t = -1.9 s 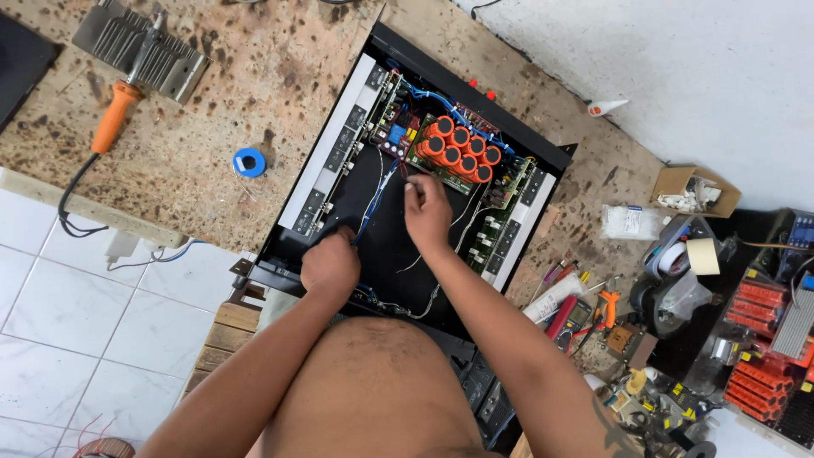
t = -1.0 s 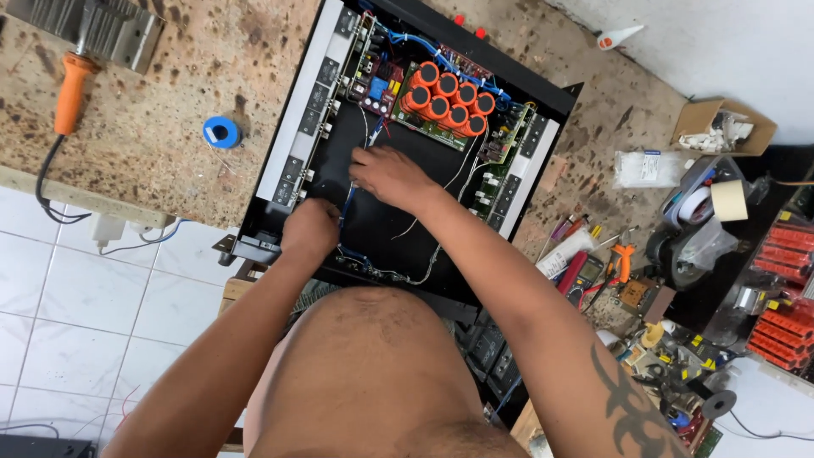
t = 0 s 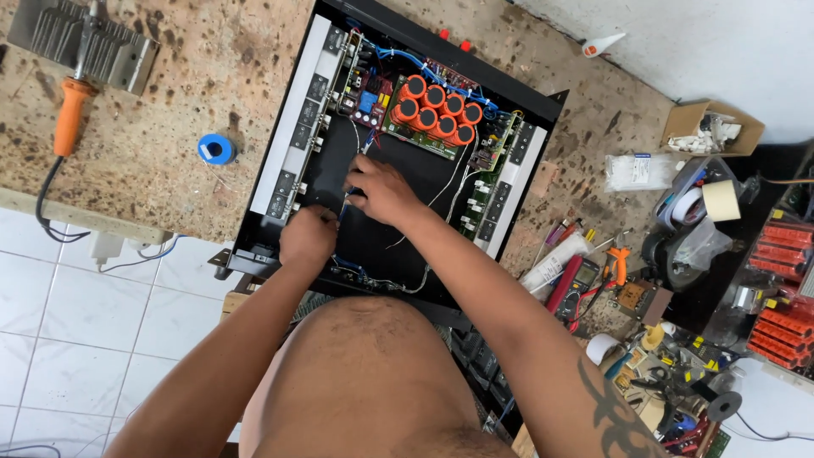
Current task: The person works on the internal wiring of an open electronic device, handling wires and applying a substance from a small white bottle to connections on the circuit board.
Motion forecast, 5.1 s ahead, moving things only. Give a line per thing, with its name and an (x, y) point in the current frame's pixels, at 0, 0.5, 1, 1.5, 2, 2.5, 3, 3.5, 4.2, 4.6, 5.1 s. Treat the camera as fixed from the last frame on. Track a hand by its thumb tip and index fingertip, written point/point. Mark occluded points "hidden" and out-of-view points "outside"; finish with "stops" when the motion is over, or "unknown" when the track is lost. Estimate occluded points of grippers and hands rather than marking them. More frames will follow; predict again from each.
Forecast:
small white glue bottle: (595, 47) (595, 47) (595, 47) (597, 40) (566, 137) (415, 261) (396, 256) (306, 242) (368, 214) (385, 216) (409, 186)
white pointed bottle cap: (616, 38) (616, 38) (616, 38) (616, 29) (598, 134) (440, 261) (549, 235) (550, 214) (537, 194) stops
thin green wire: hidden hidden hidden hidden (344, 215) (359, 199) (359, 199) (359, 199) (350, 195) (346, 192) (358, 208)
left hand: (335, 224)/(331, 220) (335, 223)/(335, 223) (338, 219)/(335, 218) (336, 219)/(335, 215) (344, 225)/(341, 213) (406, 269)/(408, 251) (402, 268)/(403, 246) (314, 249)/(305, 234) (366, 227)/(357, 201) (328, 240)/(315, 238) (330, 232)/(324, 227)
right hand: (345, 196)/(349, 189) (346, 192)/(347, 180) (606, 80)/(609, 81) (600, 36)/(608, 41) (580, 141)/(575, 144) (429, 254)/(417, 246) (553, 244)/(537, 245) (565, 227)/(570, 232) (367, 226)/(371, 207) (381, 226)/(389, 212) (405, 191)/(414, 186)

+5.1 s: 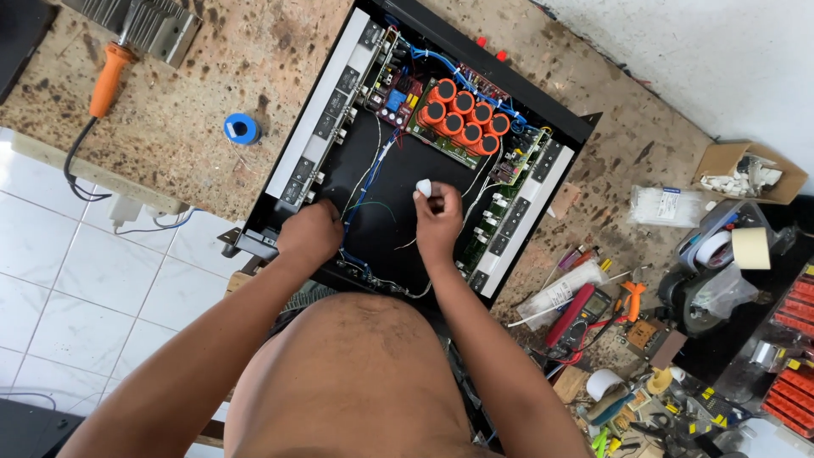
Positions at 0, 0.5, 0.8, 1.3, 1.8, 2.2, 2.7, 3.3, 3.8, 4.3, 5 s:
thin green wire: (370, 204) (369, 202) (362, 216) (363, 222) (355, 216) (344, 219) (327, 215) (312, 229) hidden hidden hidden
left hand: (338, 224)/(333, 217) (340, 229)/(340, 224) (334, 226)/(339, 222) (337, 229)/(326, 233) (344, 239)/(332, 238) (339, 233)/(333, 227) (306, 229)/(292, 225) (295, 242)/(291, 235) (326, 236)/(322, 246) (323, 231)/(323, 236) (328, 228)/(327, 235)
right hand: (419, 193)/(429, 189) (427, 203)/(432, 203) (378, 222)/(377, 210) (382, 231)/(381, 223) (362, 215)/(364, 209) (342, 212)/(342, 212) (343, 210)/(345, 208) (330, 228)/(337, 215) (338, 224)/(342, 214) (348, 214)/(346, 207) (363, 208)/(359, 212)

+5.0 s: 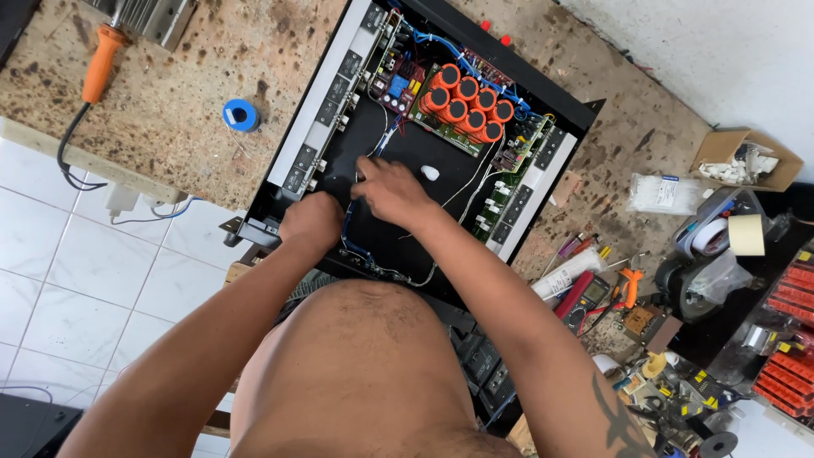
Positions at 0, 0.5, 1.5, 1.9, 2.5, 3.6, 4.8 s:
small white glue bottle: (430, 173) (430, 173) (384, 237) (373, 242) (366, 240) (360, 235) (357, 235)
left hand: (332, 216)/(330, 223) (338, 220)/(337, 221) (351, 204)/(344, 205) (351, 195)/(347, 199) (366, 187)/(367, 193) (360, 206)/(363, 198) (361, 206)/(359, 202)
right hand: (366, 196)/(362, 201) (422, 187)/(454, 172) (381, 246)/(385, 230) (375, 250)/(376, 237) (364, 246)/(369, 237) (358, 245)/(364, 244) (358, 244)/(361, 246)

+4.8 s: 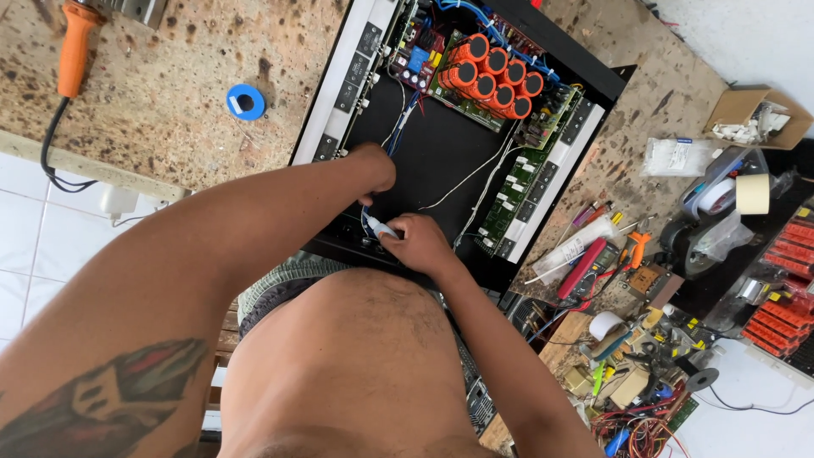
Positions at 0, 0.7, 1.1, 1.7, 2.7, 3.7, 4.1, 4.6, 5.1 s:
small white glue bottle: (380, 228) (389, 230) (431, 220) (463, 199) (402, 135) (394, 126) (415, 122) (434, 174) (407, 195)
left hand: (374, 190)/(371, 185) (374, 189)/(370, 182) (360, 205)/(362, 189) (367, 191)/(359, 198) (372, 183)/(368, 186) (379, 174)/(373, 170) (380, 166)/(374, 167) (379, 129)/(376, 133) (391, 123)/(384, 123)
right hand: (381, 236)/(382, 236) (393, 236)/(390, 233) (434, 228)/(434, 215) (460, 212)/(462, 196) (390, 149)/(396, 128) (391, 135)/(400, 113) (408, 134)/(412, 119) (432, 183)/(433, 173) (405, 205)/(407, 197)

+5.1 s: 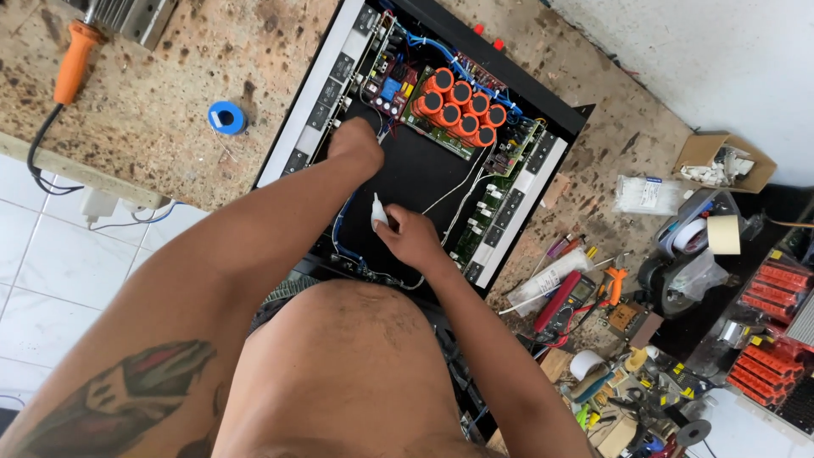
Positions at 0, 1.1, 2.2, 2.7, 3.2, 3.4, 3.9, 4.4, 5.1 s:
small white glue bottle: (379, 214) (346, 215) (342, 213) (344, 211) (358, 220) (384, 227) (370, 209) (362, 188) (365, 185)
left hand: (370, 148)/(364, 148) (370, 156)/(369, 138) (374, 160)/(368, 153) (378, 153)/(370, 147) (375, 154)/(375, 144) (376, 156)/(370, 148) (374, 136)/(369, 136) (372, 139)/(360, 138) (365, 124)/(368, 116)
right hand: (376, 222)/(380, 216) (344, 217)/(345, 226) (339, 207)/(337, 217) (339, 208)/(340, 218) (351, 224)/(353, 232) (378, 231)/(379, 237) (366, 214)/(366, 220) (362, 194)/(357, 199) (364, 189)/(359, 192)

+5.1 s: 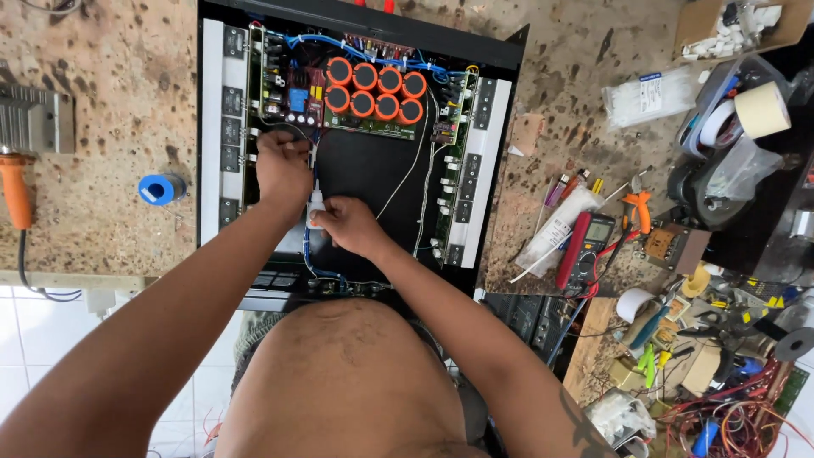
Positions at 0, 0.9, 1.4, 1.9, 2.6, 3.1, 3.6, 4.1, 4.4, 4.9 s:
small white glue bottle: (315, 207) (307, 194) (305, 185) (309, 175) (307, 171) (309, 171) (310, 186) (364, 225) (375, 228) (382, 231)
left hand: (289, 150)/(290, 139) (281, 125)/(297, 128) (268, 106)/(293, 127) (261, 94)/(296, 123) (249, 90)/(294, 123) (246, 86)/(292, 121) (247, 90)/(294, 124) (259, 126)/(290, 128) (269, 138)/(296, 135) (300, 157)/(291, 148)
right hand: (313, 213)/(314, 216) (305, 195)/(305, 200) (302, 185)/(302, 194) (307, 175)/(307, 188) (306, 168)/(306, 184) (306, 168)/(307, 184) (308, 187)/(316, 206) (362, 230)/(364, 239) (373, 231)/(374, 242) (381, 235)/(381, 246)

